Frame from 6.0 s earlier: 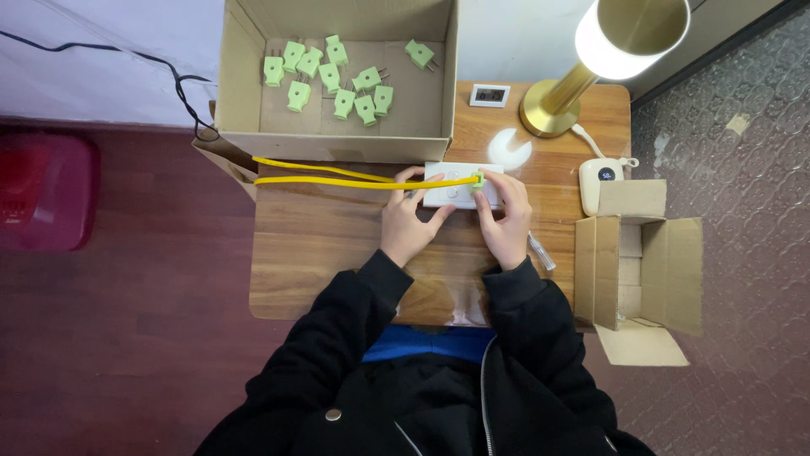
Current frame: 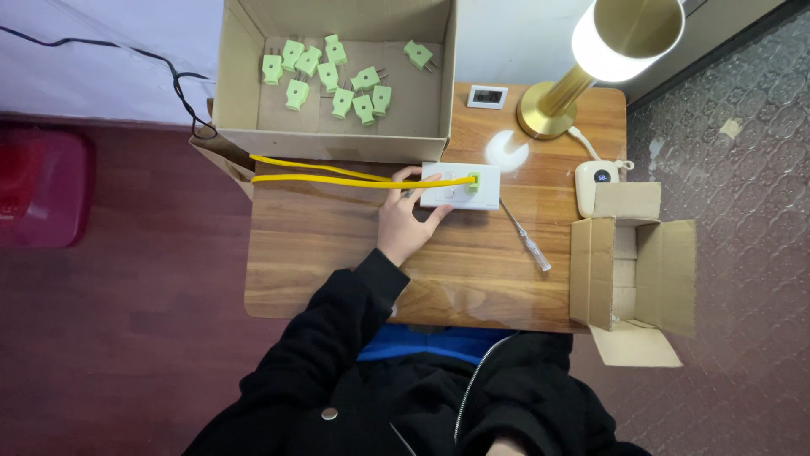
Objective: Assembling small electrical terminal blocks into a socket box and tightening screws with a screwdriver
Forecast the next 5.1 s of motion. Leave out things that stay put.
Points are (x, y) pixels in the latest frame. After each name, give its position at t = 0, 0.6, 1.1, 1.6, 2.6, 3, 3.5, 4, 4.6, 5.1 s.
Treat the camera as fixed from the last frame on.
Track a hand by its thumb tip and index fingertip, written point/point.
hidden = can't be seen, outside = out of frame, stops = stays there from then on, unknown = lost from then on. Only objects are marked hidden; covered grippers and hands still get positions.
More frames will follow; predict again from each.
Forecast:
left hand: (450, 209)/(439, 175) (450, 209)/(439, 174) (450, 208)/(439, 174) (449, 208)/(440, 179) (453, 206)/(442, 172) (454, 207)/(448, 172) (453, 206)/(454, 176) stops

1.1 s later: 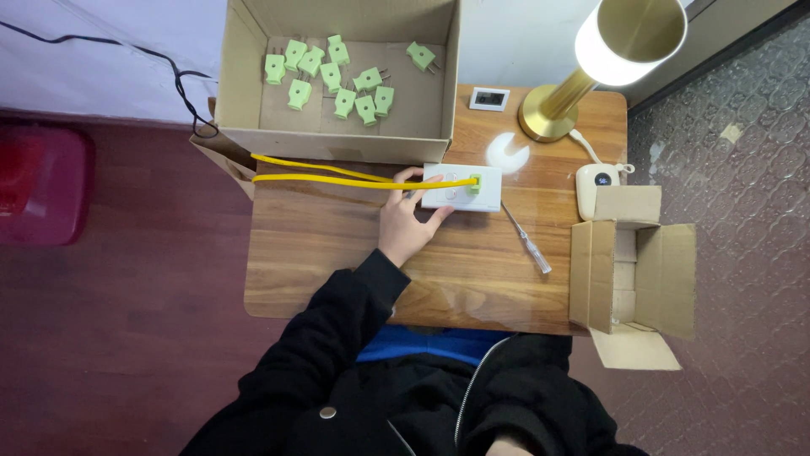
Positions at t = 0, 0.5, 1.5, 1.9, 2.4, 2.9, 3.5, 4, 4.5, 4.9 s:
left hand: (452, 211)/(441, 176) (450, 210)/(442, 181) (454, 209)/(444, 174) (455, 209)/(450, 175) (454, 208)/(456, 179) (453, 208)/(456, 185) (454, 208)/(457, 189) (452, 209)/(456, 183) (454, 211)/(440, 169) (455, 211)/(440, 170)

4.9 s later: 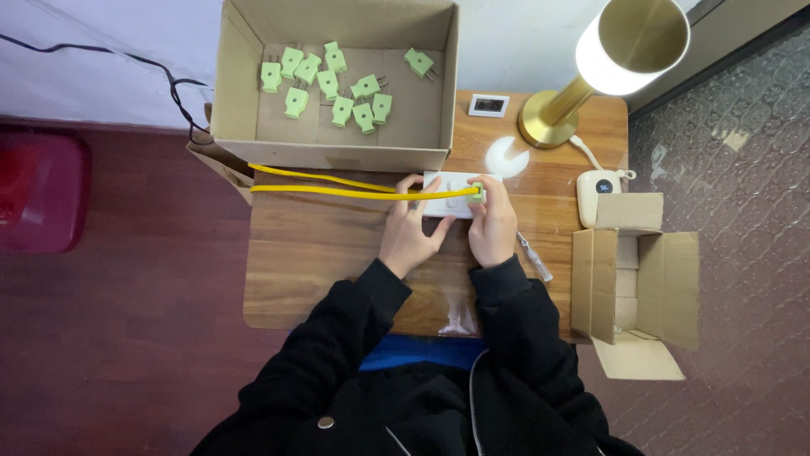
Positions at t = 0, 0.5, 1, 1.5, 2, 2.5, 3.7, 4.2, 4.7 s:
green plug body: (477, 193) (481, 200) (476, 244) (458, 279) (455, 270) (451, 268) stops
clear-handled screwdriver: (532, 253) (532, 253) (532, 253) (532, 253) (526, 246) (528, 244) (483, 256) (481, 255) (470, 262)
yellow plug cable: (363, 195) (362, 200) (351, 224) (329, 233) (325, 232) stops
left hand: (453, 219)/(438, 178) (452, 218)/(438, 177) (454, 272)/(456, 257) (454, 285)/(455, 272) (462, 279)/(454, 262) stops
right hand: (473, 196)/(471, 180) (477, 202)/(476, 185) (474, 252)/(473, 229) (457, 280)/(452, 258) (522, 258)/(534, 251) (528, 254)/(543, 262) (473, 252)/(485, 252) (467, 251)/(482, 247) (458, 260)/(462, 260)

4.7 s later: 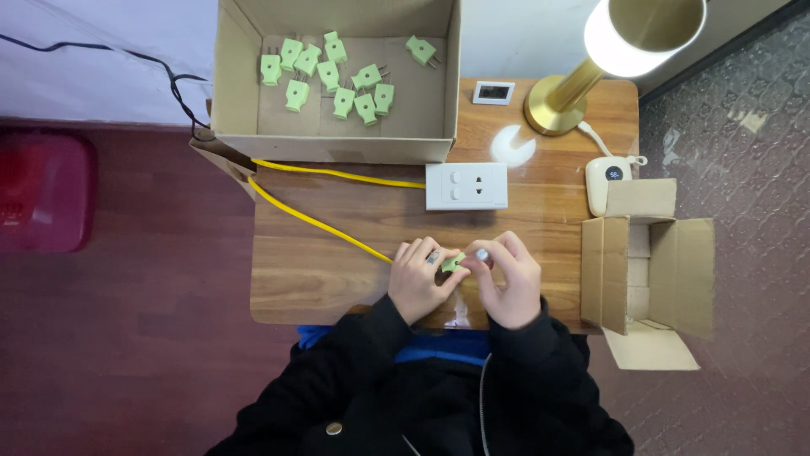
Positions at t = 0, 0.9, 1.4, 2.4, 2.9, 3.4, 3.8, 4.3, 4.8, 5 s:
clear-handled screwdriver: (475, 257) (472, 259) (477, 261) (476, 271) (480, 275) (475, 266) stops
right hand: (463, 255)/(467, 255) (482, 254)/(463, 247) (484, 257)/(465, 249) (467, 272)/(475, 263) (463, 285)/(485, 269) (488, 268)/(467, 254) (468, 281)/(481, 269) (473, 278)/(476, 258) (487, 266)/(468, 261) (475, 278)/(470, 258)

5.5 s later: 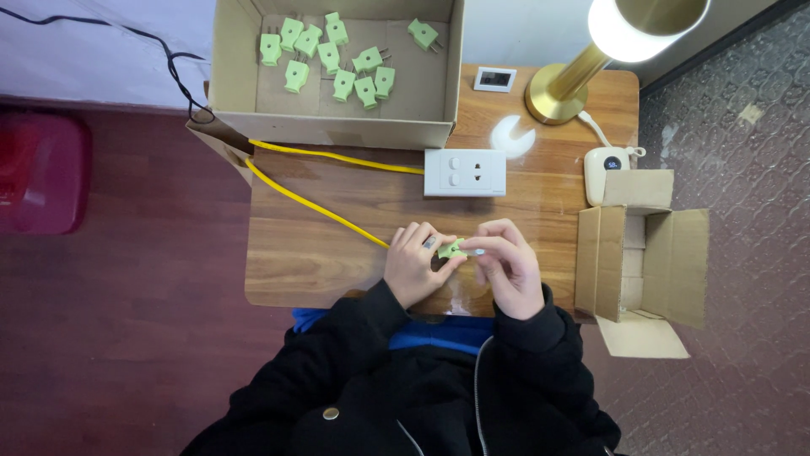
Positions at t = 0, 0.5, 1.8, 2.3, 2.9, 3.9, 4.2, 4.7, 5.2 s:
clear-handled screwdriver: (472, 252) (475, 256) (539, 258) (530, 228) stops
left hand: (462, 259)/(453, 241) (459, 259)/(453, 242) (462, 260)/(451, 242) (461, 259)/(451, 241) (453, 262)/(449, 241) (449, 268)/(450, 247) (446, 272)/(445, 246) (434, 256)/(426, 256) (434, 255)/(426, 256)
right hand: (480, 252)/(464, 245) (456, 265)/(469, 254) (537, 269)/(549, 268) (534, 249)/(541, 246) (499, 254)/(495, 242) (456, 267)/(457, 247) stops

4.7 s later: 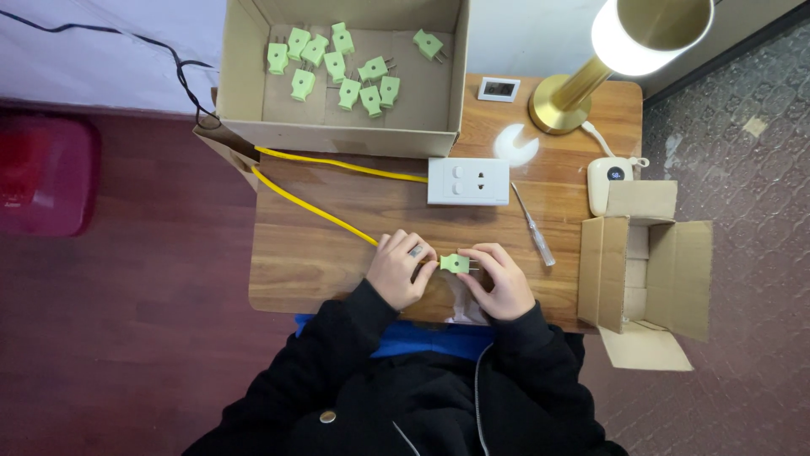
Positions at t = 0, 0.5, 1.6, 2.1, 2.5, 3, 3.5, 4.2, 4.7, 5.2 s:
green plug cover: (456, 262) (457, 261) (473, 237) (487, 232) stops
metal plug prong: hidden hidden (473, 259) (473, 259) (473, 259) (471, 259) (479, 252) (483, 244) stops
metal plug prong: hidden hidden (473, 269) (473, 269) (473, 269) (473, 269) (473, 269) (473, 269) (471, 268) (479, 252)
right hand: (460, 273)/(461, 252) (460, 272)/(462, 249) (482, 244)/(477, 234) (488, 242)/(487, 232) (495, 241)/(491, 233) (475, 260)/(473, 259) (485, 256)/(484, 255) (483, 258)/(483, 256) (470, 271)/(473, 268) (483, 257)/(484, 258)

